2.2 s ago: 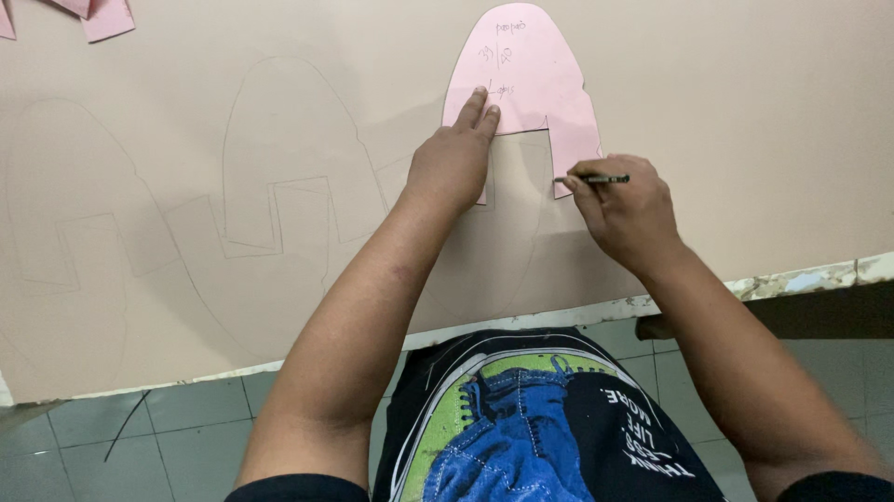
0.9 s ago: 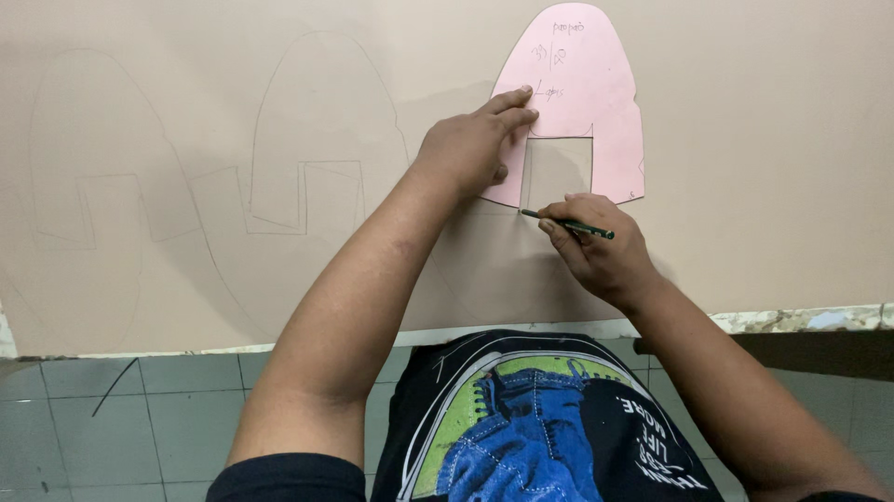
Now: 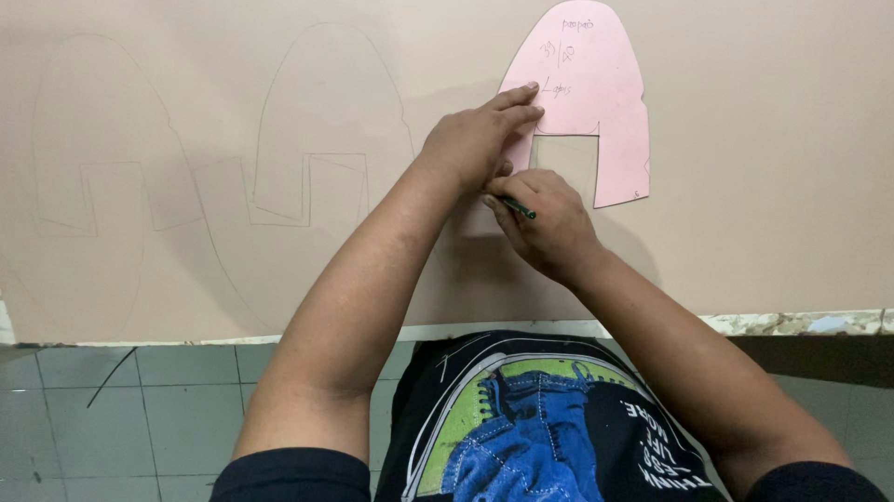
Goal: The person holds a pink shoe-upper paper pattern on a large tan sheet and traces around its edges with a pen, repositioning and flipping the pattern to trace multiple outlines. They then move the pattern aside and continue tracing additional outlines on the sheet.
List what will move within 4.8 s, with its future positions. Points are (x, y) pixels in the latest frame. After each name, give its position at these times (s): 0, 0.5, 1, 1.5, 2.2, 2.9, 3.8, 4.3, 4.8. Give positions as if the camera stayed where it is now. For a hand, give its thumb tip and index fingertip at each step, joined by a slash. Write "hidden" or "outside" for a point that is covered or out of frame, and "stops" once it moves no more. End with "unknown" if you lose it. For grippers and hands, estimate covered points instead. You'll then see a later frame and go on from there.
pink shoe-upper paper pattern: (574, 100) (568, 108) (631, 247) (716, 269) (752, 236) (820, 248) (875, 266) outside outside
dark green pen: (513, 205) (650, 158) (701, 258) (821, 278) (772, 197) (783, 196) (768, 196) stops
left hand: (492, 168)/(536, 109) (513, 176)/(486, 121) (532, 255)/(540, 250) (580, 260)/(609, 228) (613, 246)/(611, 189) (626, 249)/(621, 186) (627, 259)/(620, 195) (628, 258)/(626, 210) (633, 254)/(633, 202)
right hand: (489, 205)/(492, 191) (621, 182)/(650, 150) (664, 272)/(661, 262) (749, 273)/(761, 257) (731, 219)/(743, 211) (746, 213)/(763, 204) (745, 216)/(760, 211) stops

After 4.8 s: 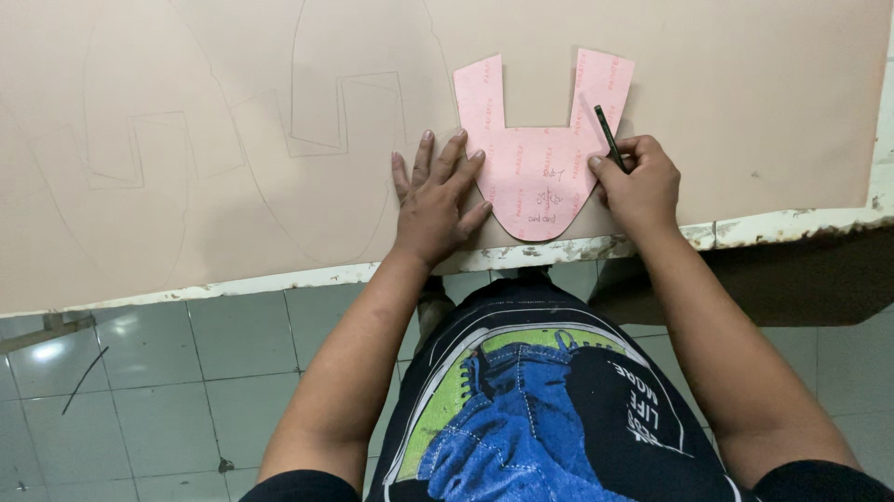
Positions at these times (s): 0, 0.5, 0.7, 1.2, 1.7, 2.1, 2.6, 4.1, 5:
pink shoe-upper paper pattern: (538, 155) (504, 155) (486, 165) stops
dark green pen: (610, 139) (556, 90) (486, 117) (464, 72) (487, 43) (539, 42) (601, 106) (618, 210) (494, 158)
left hand: (491, 206)/(482, 154) (514, 197)/(492, 151) (524, 179)/(514, 177) (516, 168)/(482, 126) (495, 200)/(496, 119) (503, 170)/(498, 119) (500, 179)/(492, 144) (510, 168)/(546, 137) (467, 144)/(476, 143)
right hand: (595, 160)/(612, 154) (534, 111)/(534, 110) (470, 134)/(475, 129) (447, 87)/(457, 90) (460, 51)/(467, 50) (512, 49)/(518, 48) (580, 115)/(590, 117) (592, 210)/(600, 201) (472, 161)/(475, 148)

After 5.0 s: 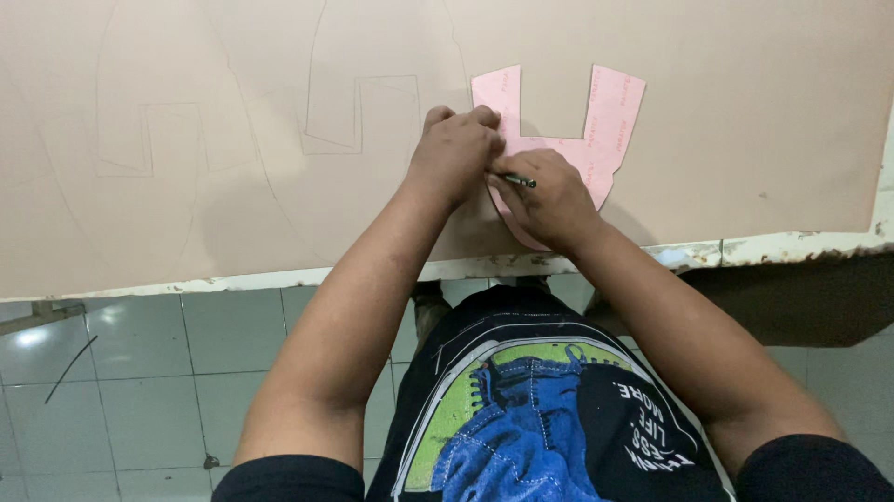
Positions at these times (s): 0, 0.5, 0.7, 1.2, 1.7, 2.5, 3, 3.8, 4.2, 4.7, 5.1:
pink shoe-upper paper pattern: (563, 151) (552, 176) (551, 168) (589, 146) (602, 43) (597, 33) (594, 37) (590, 43) stops
dark green pen: (513, 179) (645, 171) (636, 160) (658, 132) (697, 71) (665, 65) stops
left hand: (483, 160)/(491, 160) (499, 194)/(480, 179) (532, 193)/(502, 166) (475, 162)/(488, 147) (475, 128)/(472, 85) (491, 146)/(492, 131) (488, 140)/(491, 127) (492, 142)/(491, 134) stops
right hand: (490, 180)/(494, 168) (627, 192)/(614, 180) (622, 188)/(605, 178) (648, 145)/(615, 158) (656, 103)/(659, 102) (652, 93)/(664, 81) (652, 94)/(666, 77) stops

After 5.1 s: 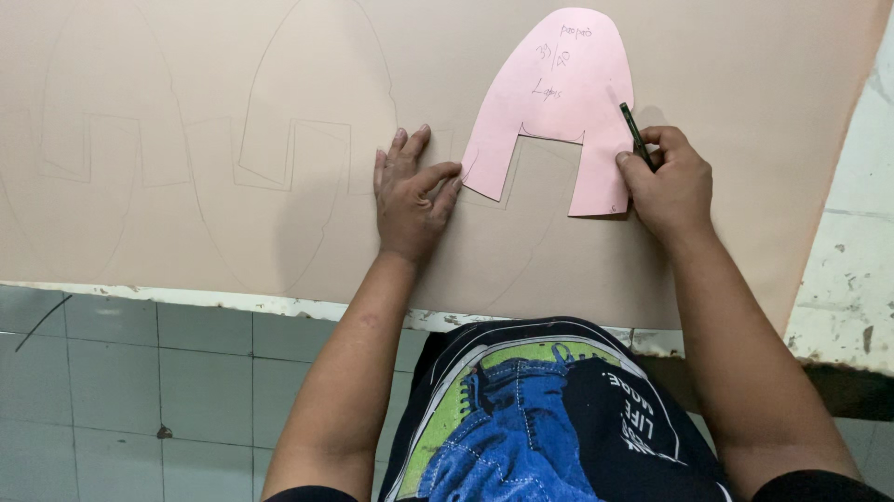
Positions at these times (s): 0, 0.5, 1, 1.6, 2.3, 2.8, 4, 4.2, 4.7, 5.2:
dark green pen: (637, 137) (636, 138) (629, 137) (581, 96) (530, 26) (687, 20) (619, 217) (621, 209) (615, 130) (561, 214)
left hand: (462, 181)/(460, 175) (461, 182)/(459, 176) (482, 173)/(489, 164) (584, 205)/(546, 137) (592, 202)/(568, 131) (592, 200)/(567, 128) (539, 165)/(559, 118) (529, 157)/(562, 122) (509, 141)/(534, 115) (523, 123)/(535, 119)
right hand: (625, 157)/(641, 142) (624, 157)/(640, 144) (624, 156)/(642, 144) (555, 115)/(553, 107) (509, 40)/(518, 38) (659, 21)/(666, 32) (594, 216)/(600, 209) (595, 207)/(600, 205) (588, 128)/(596, 127) (540, 209)/(545, 202)

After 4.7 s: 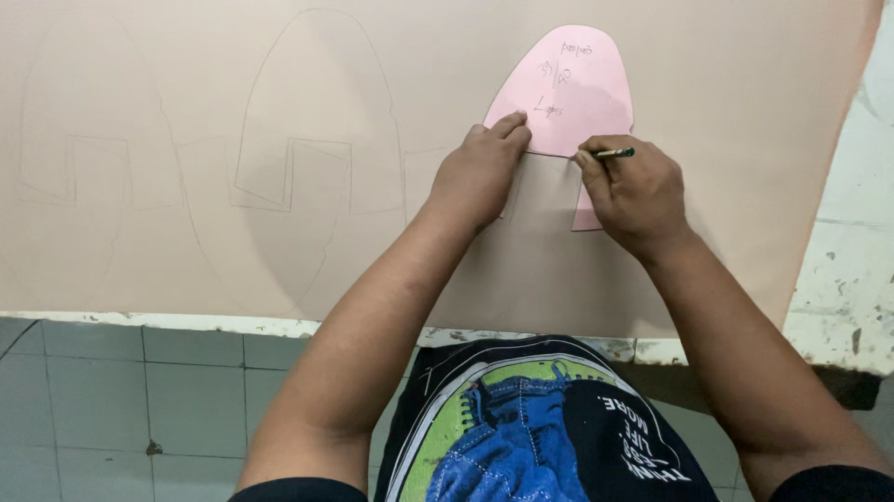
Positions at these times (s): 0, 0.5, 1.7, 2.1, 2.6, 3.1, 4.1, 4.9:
pink shoe-upper paper pattern: (562, 120) (562, 120) (562, 120) (562, 120) (562, 120) (588, 119) (712, 262) (715, 257)
dark green pen: (603, 155) (553, 238) (639, 186) (631, 171) (640, 171) (697, 157) (774, 195) (758, 189)
left hand: (499, 162)/(522, 136) (513, 145)/(524, 140) (321, 174)/(287, 143) (203, 207)/(139, 192) (356, 208)/(319, 177) (361, 214)/(325, 182) (602, 273)/(584, 200) (599, 261)/(588, 198)
right hand: (577, 152)/(584, 151) (533, 233)/(537, 226) (622, 213)/(648, 175) (612, 204)/(637, 164) (615, 192)/(654, 171) (645, 170)/(652, 163) (737, 201)/(764, 184) (723, 204)/(763, 176)

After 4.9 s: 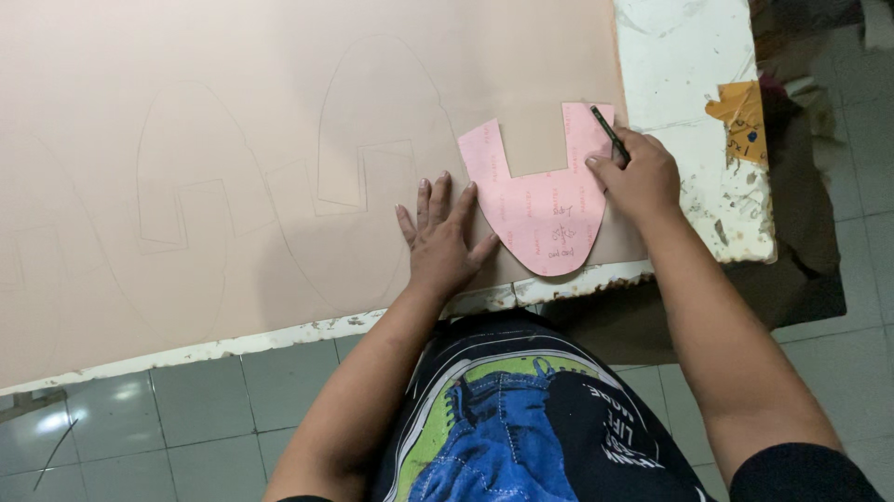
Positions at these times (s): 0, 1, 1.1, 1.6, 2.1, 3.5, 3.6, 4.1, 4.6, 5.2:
pink shoe-upper paper pattern: (542, 198) (551, 198) (552, 198) (555, 199) stops
dark green pen: (612, 135) (627, 155) (630, 155) (632, 157) (639, 159) (639, 161) (635, 162) (632, 162) stops
left hand: (498, 240)/(471, 186) (505, 244)/(475, 191) (506, 242)/(477, 190) (515, 256)/(507, 216) (552, 280)/(516, 217) (550, 274)/(512, 214) stops
right hand: (586, 157)/(614, 124) (616, 182)/(624, 131) (618, 183)/(625, 132) (619, 184)/(627, 135) (626, 184)/(632, 137) (626, 202)/(635, 138) (624, 202)/(633, 138) stops

